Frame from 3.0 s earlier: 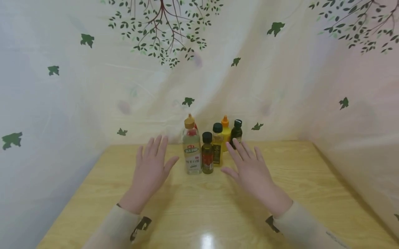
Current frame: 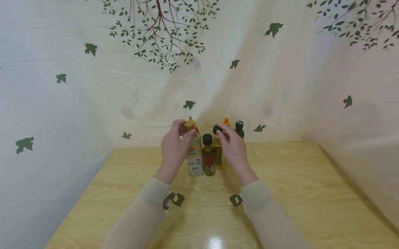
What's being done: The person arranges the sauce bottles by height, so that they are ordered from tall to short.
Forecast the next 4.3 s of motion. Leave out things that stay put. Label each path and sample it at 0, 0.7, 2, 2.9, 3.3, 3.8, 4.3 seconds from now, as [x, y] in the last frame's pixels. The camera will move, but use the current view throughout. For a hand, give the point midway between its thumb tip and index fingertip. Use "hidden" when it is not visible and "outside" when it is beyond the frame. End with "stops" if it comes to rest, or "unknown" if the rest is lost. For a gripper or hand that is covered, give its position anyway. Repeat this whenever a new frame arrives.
tall clear bottle with gold cap: [193, 150] [189, 148] [156, 144] [153, 144] [155, 143] [151, 143] [150, 143]
left hand: [192, 126] [185, 123] [148, 119] [146, 119] [147, 119] [143, 120] [141, 120]

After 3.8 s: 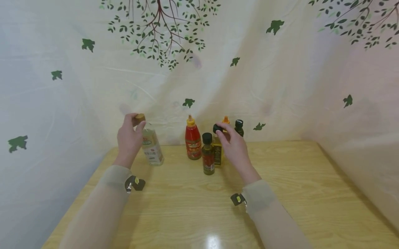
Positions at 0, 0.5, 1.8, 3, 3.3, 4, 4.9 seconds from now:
left hand: [142, 118] [140, 118] [140, 118] [138, 120] [139, 123] stops
right hand: [217, 128] [217, 127] [216, 127] [216, 127] [216, 127] [210, 116] [191, 113]

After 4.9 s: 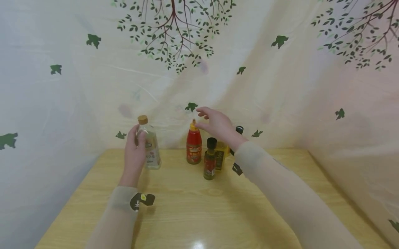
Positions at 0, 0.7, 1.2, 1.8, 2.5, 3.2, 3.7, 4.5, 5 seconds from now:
red sauce squeeze bottle with yellow nozzle: [194, 145] [194, 145] [193, 144] [192, 143] [177, 147] [170, 149] stops
right hand: [196, 117] [192, 121] [191, 125] [190, 127] [175, 131] [167, 132] [166, 131] [166, 128] [175, 123]

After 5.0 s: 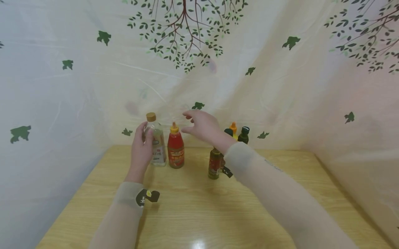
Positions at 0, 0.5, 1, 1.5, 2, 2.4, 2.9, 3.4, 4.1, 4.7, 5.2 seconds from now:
square yellow oil bottle with dark cap: [226, 149] [226, 149] [226, 149] [226, 149] [226, 149] [222, 150] [223, 146] [215, 137] [200, 145] [196, 148] [194, 148]
right hand: [183, 122] [202, 118] [218, 119] [225, 126] [227, 132] [226, 133] [226, 131] [216, 122] [199, 127] [195, 132] [194, 132]

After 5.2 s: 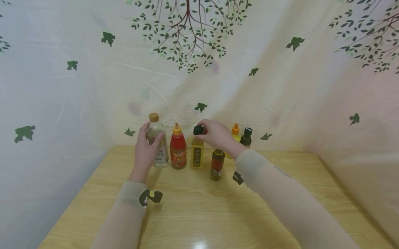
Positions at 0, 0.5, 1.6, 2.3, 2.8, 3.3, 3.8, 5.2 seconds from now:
small dark oil bottle with red label: [218, 162] [218, 162] [218, 162] [218, 162] [218, 162] [218, 162] [217, 160] [213, 152]
right hand: [197, 133] [197, 132] [201, 128] [214, 133] [217, 140] [218, 144] [218, 145] [213, 134]

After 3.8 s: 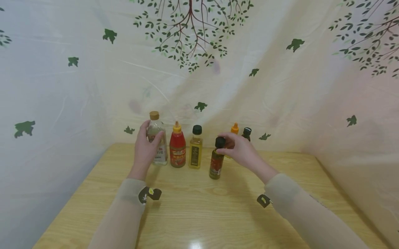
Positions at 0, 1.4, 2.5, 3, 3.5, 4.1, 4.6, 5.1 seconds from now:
small dark oil bottle with red label: [217, 159] [212, 151] stops
right hand: [218, 144] [213, 133] [213, 135] [212, 136] [217, 133] [234, 123] stops

